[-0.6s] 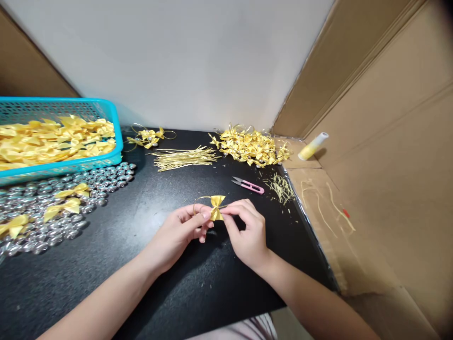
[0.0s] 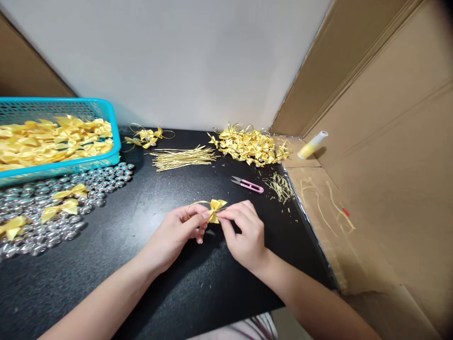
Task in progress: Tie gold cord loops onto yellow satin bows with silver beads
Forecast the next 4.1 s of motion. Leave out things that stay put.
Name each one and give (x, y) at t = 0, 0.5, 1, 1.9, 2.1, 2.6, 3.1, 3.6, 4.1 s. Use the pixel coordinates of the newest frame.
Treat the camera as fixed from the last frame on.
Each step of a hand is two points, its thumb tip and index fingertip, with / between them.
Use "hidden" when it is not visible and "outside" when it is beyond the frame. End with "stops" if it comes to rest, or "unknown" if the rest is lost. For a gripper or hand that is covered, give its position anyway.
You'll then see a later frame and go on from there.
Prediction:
yellow satin bow with gold cord: (214, 211) (214, 210) (214, 211) (218, 218) (218, 219) (219, 222) (218, 219) (217, 215) (215, 216)
left hand: (215, 214)/(210, 225) (215, 218)/(212, 221) (216, 217)/(209, 227) (222, 222)/(213, 232) (221, 222)/(212, 232) (220, 228)/(215, 235) (218, 223)/(212, 230) (218, 220)/(213, 227) (217, 220)/(211, 226)
right hand: (223, 215)/(217, 221) (222, 215)/(216, 221) (220, 214)/(216, 219) (222, 216)/(217, 222) (218, 216)/(215, 222) (223, 212)/(222, 217) (234, 203)/(233, 206) stops

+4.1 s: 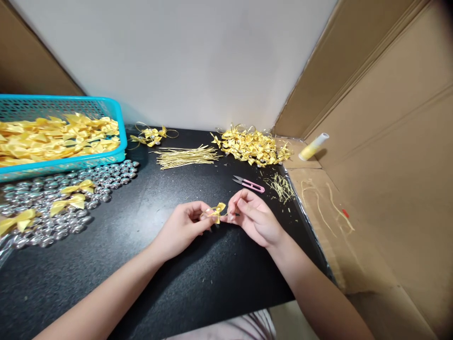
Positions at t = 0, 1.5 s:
right hand: (238, 201)/(237, 205) (244, 196)/(243, 198)

